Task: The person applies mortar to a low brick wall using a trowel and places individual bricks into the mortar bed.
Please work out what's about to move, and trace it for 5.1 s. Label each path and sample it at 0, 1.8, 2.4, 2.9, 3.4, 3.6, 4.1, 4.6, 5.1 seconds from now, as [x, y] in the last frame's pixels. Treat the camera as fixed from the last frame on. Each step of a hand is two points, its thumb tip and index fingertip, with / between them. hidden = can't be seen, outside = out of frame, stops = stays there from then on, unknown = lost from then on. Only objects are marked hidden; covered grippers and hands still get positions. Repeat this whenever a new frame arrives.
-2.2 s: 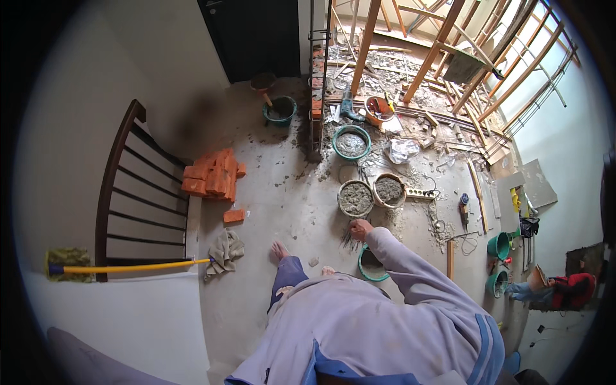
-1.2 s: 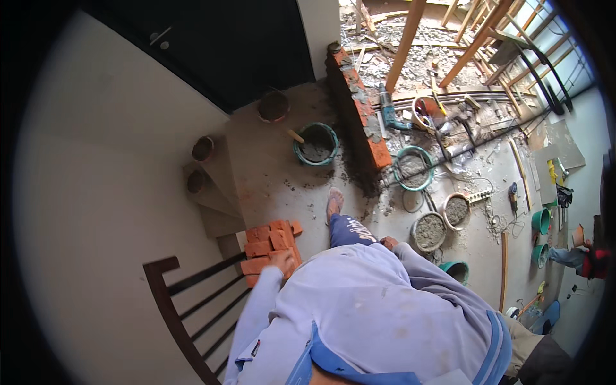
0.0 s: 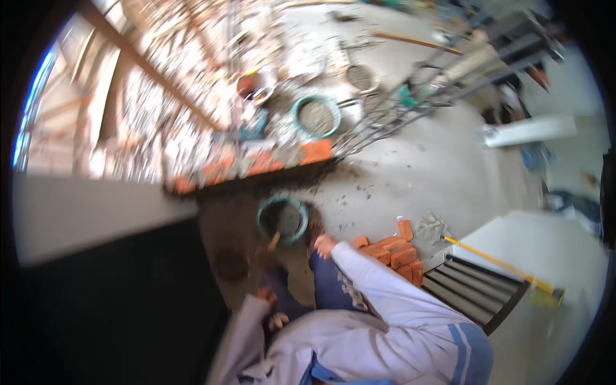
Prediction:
green plastic mortar bucket: [283, 219] [286, 219] [279, 221] [250, 230] [215, 247] [200, 245] [184, 242] [195, 243] [203, 244]
trowel with wooden handle: [277, 234] [300, 223] [283, 227] [271, 239] [232, 263] [219, 256] [172, 194] [162, 180] [166, 186]
left hand: [275, 284]/[271, 278] [273, 222]/[269, 221] [275, 223]/[270, 220] [240, 249]/[237, 250] [215, 264]/[213, 267] [201, 262]/[202, 271] [191, 262]/[194, 267] [201, 263]/[201, 271] [207, 265]/[208, 274]
right hand: [315, 230]/[316, 237] [305, 229]/[308, 228] [293, 240]/[292, 232] [285, 250]/[286, 246] [257, 273]/[253, 268] [252, 265]/[247, 261] [194, 201]/[192, 193] [182, 184]/[178, 179] [191, 187]/[185, 184]

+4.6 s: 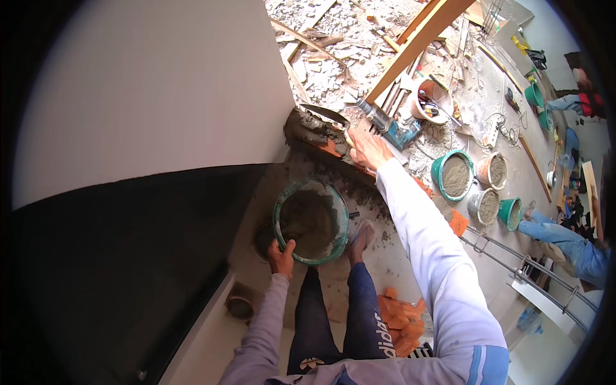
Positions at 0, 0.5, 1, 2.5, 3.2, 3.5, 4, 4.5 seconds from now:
green plastic mortar bucket: [311, 221] [313, 226] [315, 223] [336, 233] [311, 223] [319, 225] [305, 225] [313, 234]
trowel with wooden handle: [340, 122] [338, 135] [334, 169] [345, 259] [360, 152] [373, 153] [346, 172] [362, 232]
left hand: [291, 240]/[284, 249] [293, 245]/[286, 254] [294, 243]/[286, 249] [305, 244]/[297, 257] [289, 238]/[286, 249] [297, 239]/[293, 248] [287, 243]/[279, 249] [286, 250]/[284, 246]
right hand: [355, 148]/[355, 138] [359, 161]/[357, 151] [340, 192]/[346, 186] [363, 280]/[361, 273] [373, 171]/[373, 160] [387, 173]/[388, 165] [346, 192]/[349, 198] [376, 250]/[380, 244]

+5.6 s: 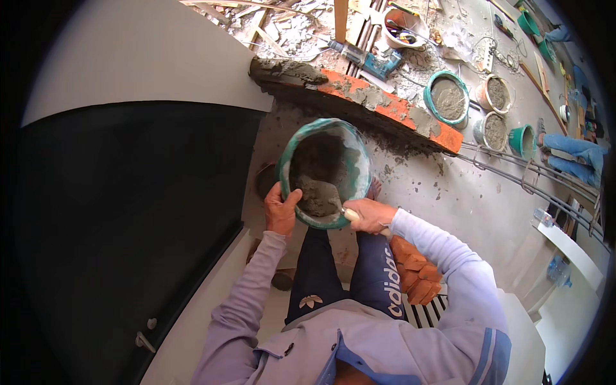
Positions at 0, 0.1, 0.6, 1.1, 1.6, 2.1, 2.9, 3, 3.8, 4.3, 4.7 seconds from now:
green plastic mortar bucket: [324, 173] [320, 172] [313, 157] [307, 170] [301, 167] [291, 177] [327, 165] [324, 167] [347, 180] [319, 167] [312, 183]
trowel with wooden handle: [334, 206] [329, 204] [355, 111] [351, 69] [351, 104] [368, 121] [336, 162] [335, 181] [346, 213] [368, 155] [370, 97]
left hand: [303, 191]/[293, 198] [298, 187]/[293, 193] [290, 177]/[288, 190] [288, 187]/[283, 199] [282, 186]/[275, 195] [272, 195]/[267, 199] [282, 168]/[286, 162] [281, 170]/[284, 165] [310, 203]/[298, 212] [297, 190]/[295, 193] [293, 203]/[290, 209]
right hand: [350, 224]/[348, 218] [349, 221]/[347, 214] [373, 138]/[373, 130] [364, 92]/[361, 84] [354, 127]/[360, 126] [372, 147]/[380, 146] [351, 189]/[351, 177] [354, 198]/[354, 186] [361, 234]/[360, 228] [392, 183]/[385, 175] [383, 121]/[382, 113]

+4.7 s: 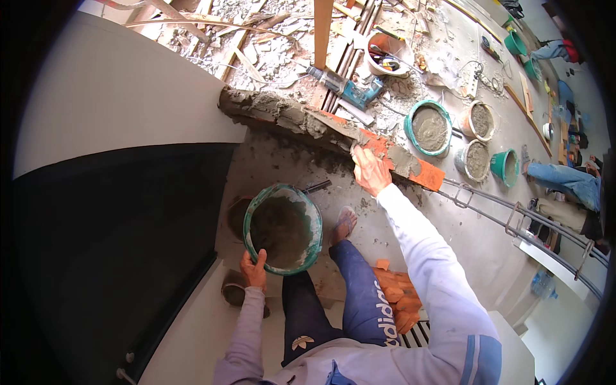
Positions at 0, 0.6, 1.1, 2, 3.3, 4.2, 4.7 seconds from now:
green plastic mortar bucket: [283, 229] [282, 226] [275, 230] [286, 225] [296, 287] [295, 238] [285, 237]
trowel with wooden handle: [348, 138] [357, 160] [357, 173] [331, 219] [343, 268] [324, 277] [369, 146]
left hand: [263, 250]/[260, 256] [262, 248]/[258, 253] [253, 253]/[249, 252] [252, 236]/[254, 227] [259, 275]/[239, 282] [258, 251]/[246, 266] [260, 256]/[253, 265]
right hand: [360, 164]/[361, 155] [360, 185]/[367, 178] [360, 194]/[367, 195] [344, 243]/[351, 235] [349, 283]/[353, 275] [354, 300]/[346, 293] [375, 174]/[374, 165]

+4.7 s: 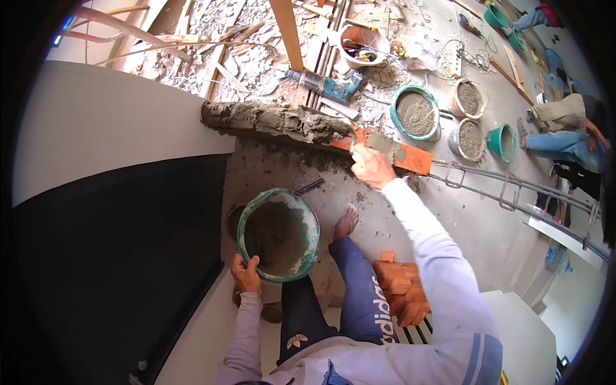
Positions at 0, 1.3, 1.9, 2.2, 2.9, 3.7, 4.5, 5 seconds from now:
green plastic mortar bucket: [278, 235] [273, 234] [258, 250] [233, 293] [207, 331] [230, 363] [310, 300] [292, 246]
trowel with wooden handle: [350, 136] [371, 177] [287, 222] [285, 228] [203, 295] [325, 287] [334, 312] [389, 170]
left hand: [256, 255]/[250, 265] [245, 254]/[242, 254] [201, 234]/[195, 247] [179, 263]/[168, 270] [130, 291]/[127, 293] [186, 335]/[154, 333] [263, 296]/[241, 314] [266, 268]/[261, 274]
right hand: [360, 163]/[358, 154] [381, 205]/[386, 196] [305, 256]/[303, 243] [307, 273]/[310, 262] [251, 334]/[254, 328] [326, 307]/[334, 293] [358, 338]/[344, 329] [403, 204]/[398, 193]

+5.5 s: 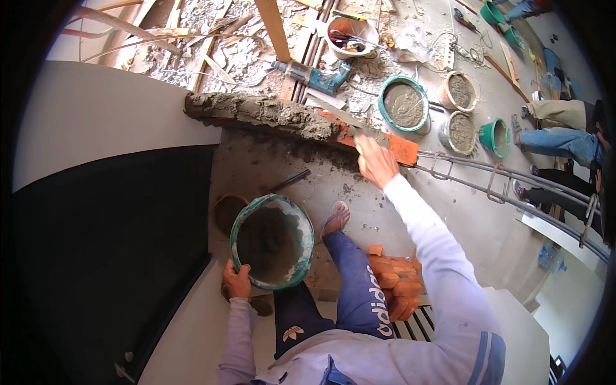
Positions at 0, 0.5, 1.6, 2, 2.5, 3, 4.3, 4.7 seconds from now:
green plastic mortar bucket: [272, 242] [260, 224] [240, 220] [190, 253] [147, 287] [179, 303] [276, 284] [274, 221]
trowel with wooden handle: [351, 125] [351, 150] [352, 169] [227, 211] [211, 285] [256, 278] [289, 291] [361, 227]
left hand: [246, 264]/[243, 266] [237, 252]/[235, 245] [213, 241]/[211, 239] [140, 229]/[137, 242] [88, 239]/[85, 244] [100, 252]/[95, 236] [201, 296]/[176, 313] [225, 244]/[228, 254]
right hand: [363, 156]/[362, 145] [356, 176]/[363, 170] [345, 196]/[354, 195] [253, 258]/[252, 237] [242, 306]/[237, 288] [285, 318]/[287, 292] [315, 330]/[294, 303] [384, 268]/[367, 248]

